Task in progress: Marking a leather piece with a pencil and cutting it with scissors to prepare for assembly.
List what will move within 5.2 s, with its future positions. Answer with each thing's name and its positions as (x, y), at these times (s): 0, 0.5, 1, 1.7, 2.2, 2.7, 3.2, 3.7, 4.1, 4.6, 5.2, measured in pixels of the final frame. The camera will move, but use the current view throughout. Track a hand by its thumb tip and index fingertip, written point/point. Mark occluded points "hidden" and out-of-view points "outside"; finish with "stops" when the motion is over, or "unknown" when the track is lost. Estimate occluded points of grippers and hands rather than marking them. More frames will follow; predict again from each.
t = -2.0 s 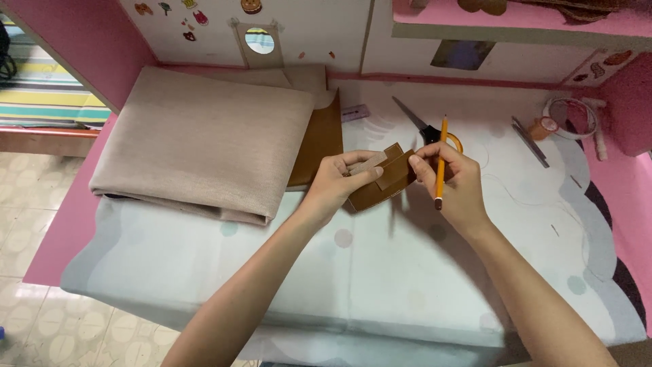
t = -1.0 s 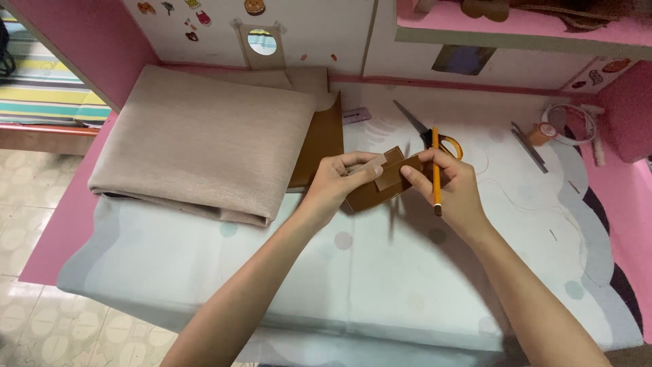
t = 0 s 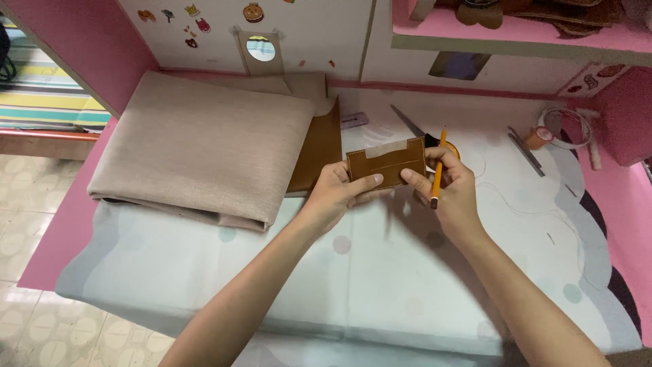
orange pencil: (439, 169) (490, 165) (417, 202) (452, 181) (447, 182) (448, 182) (448, 181) (447, 180) (446, 181) (446, 180) (461, 176)
brown leather card holder: (386, 165) (370, 150) (364, 141) (386, 165) (388, 175) (391, 176) (391, 172) stops
small leather strip, brown with beige back: (391, 173) (376, 156) (369, 147) (389, 174) (392, 177) (391, 177) (393, 174) (393, 173) (393, 173) (393, 173) (390, 169)
left hand: (386, 178)/(386, 167) (371, 163)/(370, 151) (368, 154)/(365, 138) (387, 176)/(391, 164) (386, 172)/(389, 172) (383, 168)/(392, 173) (386, 174)/(386, 171) (390, 175)/(387, 173) (389, 175)/(386, 171) (388, 173)/(384, 170) (380, 169)/(377, 167)
right hand: (405, 172)/(417, 158) (502, 155)/(465, 132) (404, 193)/(389, 176) (403, 170)/(414, 152) (411, 165)/(413, 167) (406, 164)/(411, 166) (410, 161)/(411, 163) (409, 163)/(411, 164) (407, 164)/(409, 166) (408, 163)/(410, 168) (434, 148)/(422, 155)

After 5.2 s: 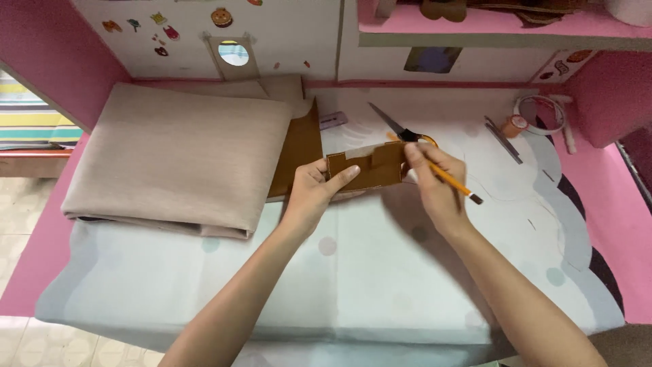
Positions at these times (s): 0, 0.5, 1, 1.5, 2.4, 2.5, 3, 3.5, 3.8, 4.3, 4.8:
orange pencil: (436, 169) (411, 188) (416, 186) (404, 215) stops
brown leather card holder: (366, 168) (364, 164) (372, 167) (361, 155) (359, 154) (359, 154) (359, 155) (359, 155) (360, 156) stops
left hand: (357, 168)/(354, 166) (347, 158)/(363, 156) (367, 176)/(373, 171) (351, 163)/(358, 156) (350, 164)/(356, 155) (349, 163)/(354, 154) (349, 164)/(353, 156) (350, 163)/(356, 158) (351, 165)/(356, 159) (351, 165)/(357, 158) (355, 167)/(361, 163)
right hand: (409, 144)/(397, 151) (381, 168)/(387, 161) (385, 165)/(396, 162) (390, 203)/(369, 200) (396, 195)/(373, 195) (396, 194)/(374, 196) (390, 199)/(368, 199) stops

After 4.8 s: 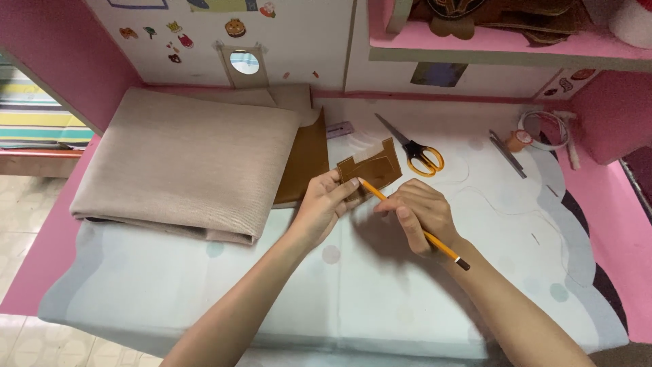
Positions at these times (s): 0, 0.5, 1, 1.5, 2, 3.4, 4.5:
orange pencil: (414, 224) (415, 223) (417, 220) (420, 216) (418, 221) (419, 221) (455, 182)
right hand: (401, 208)/(376, 210) (402, 205)/(375, 211) (406, 200)/(378, 209) (411, 196)/(384, 207) (409, 199)/(378, 214) (411, 198)/(380, 212) (442, 164)/(430, 147)

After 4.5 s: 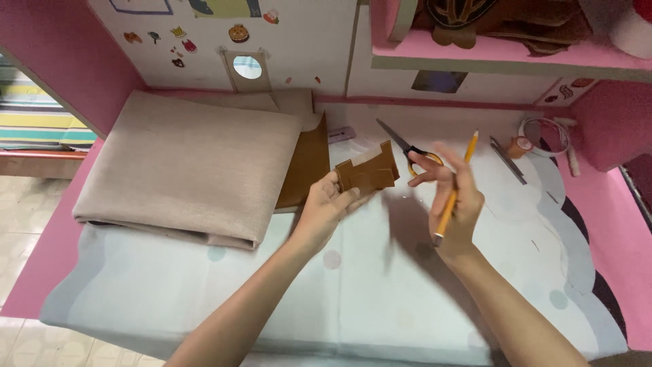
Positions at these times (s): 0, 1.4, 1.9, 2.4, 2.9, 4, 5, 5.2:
orange pencil: (456, 189) (444, 252) (519, 218) (470, 205) (469, 206) (467, 202) (474, 202) (476, 202)
brown leather card holder: (367, 170) (330, 173) stops
small leather strip, brown with beige back: (373, 180) (407, 247) (408, 220) (399, 218) (399, 215) (403, 210) stops
left hand: (362, 189)/(366, 172) (383, 237)/(387, 224) (409, 270)/(401, 236) (406, 265)/(399, 226) stops
right hand: (443, 170)/(431, 153) (413, 260)/(411, 248) (478, 190)/(464, 206) (406, 198)/(424, 213) (411, 199)/(434, 220) (413, 193)/(428, 219) (424, 197)/(444, 213) (423, 195)/(441, 215)

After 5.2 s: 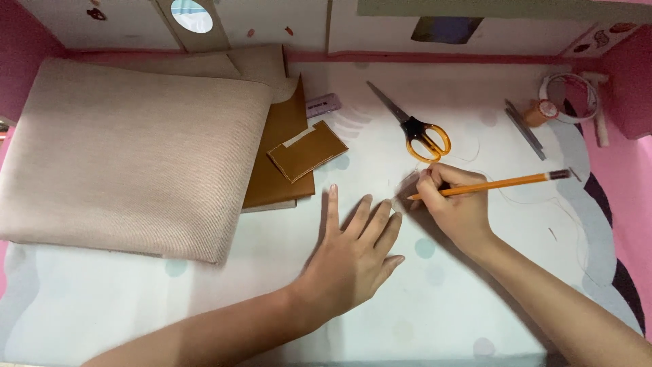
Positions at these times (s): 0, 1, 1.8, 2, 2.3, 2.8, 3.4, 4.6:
orange pencil: (488, 186) (476, 187) (477, 191) (481, 189) (477, 190) (480, 189) (486, 187) (473, 199)
right hand: (422, 176)/(444, 202) (410, 176)/(426, 207) (410, 175)/(428, 207) (414, 173)/(431, 207) (410, 175)/(430, 206) (416, 174)/(436, 206) (414, 172)/(437, 203) (407, 185)/(434, 211)

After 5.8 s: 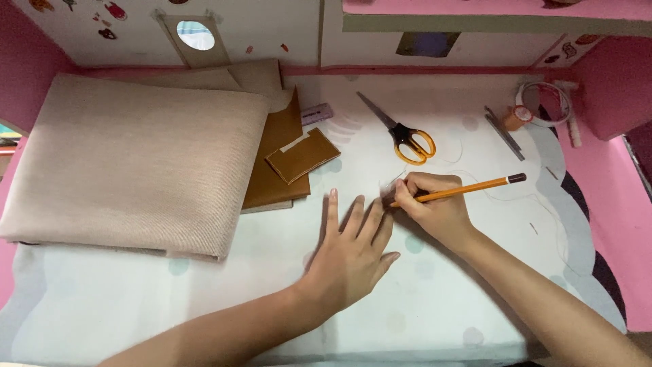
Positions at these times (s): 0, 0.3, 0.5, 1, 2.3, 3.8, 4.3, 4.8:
orange pencil: (457, 191) (458, 192) (457, 192) (461, 190) (463, 187) (456, 192) (507, 167) (472, 180)
right hand: (399, 183)/(422, 205) (398, 182)/(421, 206) (399, 182)/(421, 206) (403, 177)/(421, 206) (410, 177)/(427, 203) (396, 184)/(421, 206) (436, 146)/(441, 166) (398, 176)/(421, 203)

